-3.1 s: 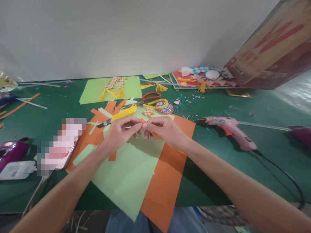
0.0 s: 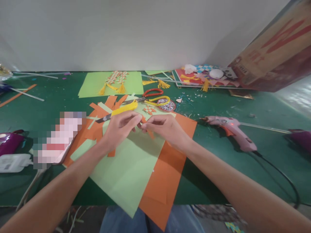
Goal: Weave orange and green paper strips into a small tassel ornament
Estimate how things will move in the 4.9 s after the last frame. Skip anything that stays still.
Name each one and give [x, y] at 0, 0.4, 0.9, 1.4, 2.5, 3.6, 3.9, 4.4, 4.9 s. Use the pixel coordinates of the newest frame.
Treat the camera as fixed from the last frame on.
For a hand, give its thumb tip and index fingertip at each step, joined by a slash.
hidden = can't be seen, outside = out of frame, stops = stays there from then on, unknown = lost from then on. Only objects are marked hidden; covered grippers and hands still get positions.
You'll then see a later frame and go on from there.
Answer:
orange paper strip: [148, 128] [147, 131] [146, 131] [145, 129] [140, 124] [132, 115] [132, 115] [130, 114] [133, 118]
left hand: [142, 116]/[145, 124] [142, 121]/[142, 126] [142, 122]/[142, 127] [140, 118]/[140, 123] [140, 115]/[137, 121] [138, 114]/[133, 124] [141, 118]/[138, 125] [140, 117]/[135, 125] [134, 109]/[134, 123]
right hand: [141, 125]/[144, 132] [140, 127]/[142, 133] [138, 127]/[144, 134] [138, 126]/[143, 134] [137, 126]/[141, 136] [137, 126]/[138, 134] stops

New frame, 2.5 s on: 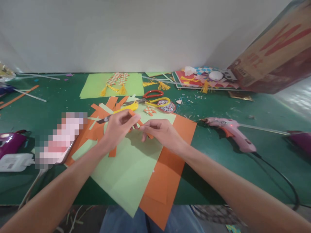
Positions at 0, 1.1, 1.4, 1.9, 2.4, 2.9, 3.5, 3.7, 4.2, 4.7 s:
orange paper strip: [141, 124] [133, 116] [133, 116] [131, 114] [135, 118] [137, 124] [139, 128] [138, 128] [138, 128] [135, 124]
left hand: [141, 115]/[138, 121] [139, 115]/[134, 124] [142, 119]/[139, 126] [141, 118]/[136, 126] [135, 110]/[135, 123] [140, 116]/[141, 124] [138, 113]/[138, 123] [138, 114]/[138, 123] [138, 114]/[137, 124] [130, 107]/[131, 118]
right hand: [138, 127]/[142, 136] [138, 126]/[139, 135] [137, 126]/[139, 135] [139, 127]/[140, 136] [140, 128]/[139, 136] [138, 130]/[141, 138] [138, 131]/[145, 142] [138, 131]/[144, 142] [138, 131]/[144, 142] [138, 131]/[140, 142]

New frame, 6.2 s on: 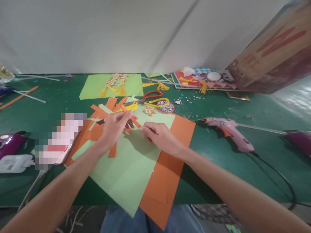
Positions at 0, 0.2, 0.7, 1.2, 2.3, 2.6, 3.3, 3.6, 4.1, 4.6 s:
orange paper strip: [135, 121] [134, 121] [133, 121] [134, 120] [140, 137] [139, 137] stops
left hand: [135, 109]/[137, 120] [129, 105]/[133, 116] [123, 102]/[132, 115] [133, 108]/[137, 118] [148, 125]/[154, 136] [149, 123]/[151, 134] [149, 122]/[152, 133] [149, 123]/[152, 134] [149, 124]/[150, 136] [149, 126]/[151, 137]
right hand: [140, 127]/[147, 138] [140, 127]/[147, 138] [140, 128]/[146, 139] [141, 128]/[145, 139] [147, 123]/[151, 128] [147, 121]/[143, 118] [150, 122]/[140, 121] [149, 122]/[140, 121] [146, 122]/[143, 124] [147, 120]/[149, 129]

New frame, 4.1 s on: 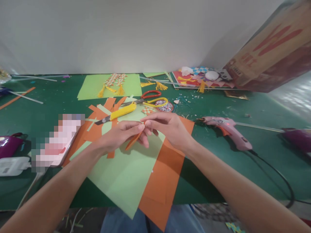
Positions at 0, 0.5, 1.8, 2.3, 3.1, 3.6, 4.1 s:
orange paper strip: [135, 137] [135, 137] [147, 123] [148, 121] [142, 125] [143, 124] [148, 122]
left hand: [147, 125]/[149, 136] [147, 126]/[149, 137] [146, 128]/[143, 142] [147, 126]/[141, 140] [145, 126]/[142, 140] [145, 126]/[143, 141] [147, 130]/[144, 144]
right hand: [144, 122]/[141, 125] [145, 120]/[147, 129] [156, 110]/[160, 119] [157, 108]/[160, 117] [147, 118]/[148, 126] [148, 116]/[151, 124] [156, 108]/[157, 116]

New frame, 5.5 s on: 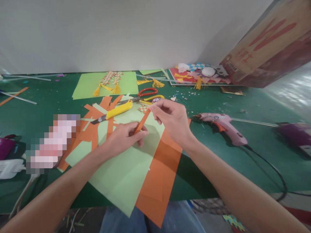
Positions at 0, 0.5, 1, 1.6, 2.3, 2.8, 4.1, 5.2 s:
orange paper strip: [143, 121] [142, 120] [138, 122] [141, 123] [149, 116] [150, 116] [134, 138] [137, 136]
left hand: [148, 132]/[144, 137] [144, 126]/[141, 139] [143, 124]/[145, 138] [142, 127]/[142, 142] [143, 129]/[144, 144] [145, 129]/[148, 144] [112, 107]/[121, 111] [126, 122]/[132, 123]
right hand: [150, 106]/[153, 114] [145, 109]/[147, 119] [141, 116]/[144, 129] [143, 114]/[146, 124] [159, 99]/[160, 110] [161, 99]/[163, 109] [140, 123]/[135, 123] [136, 127]/[131, 125]

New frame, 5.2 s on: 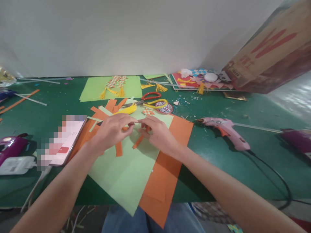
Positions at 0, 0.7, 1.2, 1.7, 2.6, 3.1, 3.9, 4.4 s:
light green paper strip: [136, 123] [142, 123] [150, 117] [162, 106] [140, 118] [137, 127] [144, 119] [145, 116]
left hand: [132, 124]/[137, 125] [142, 123]/[143, 117] [143, 122]/[142, 130] [143, 122]/[143, 132] [142, 124]/[139, 124] [144, 124]/[139, 130] [144, 119]/[139, 129] [149, 128]/[141, 131]
right hand: [140, 129]/[136, 127] [135, 130]/[141, 135] [152, 110]/[156, 119] [172, 94]/[175, 107] [146, 119]/[144, 114] [136, 131]/[144, 134] [140, 121]/[148, 128] [141, 121]/[147, 127]

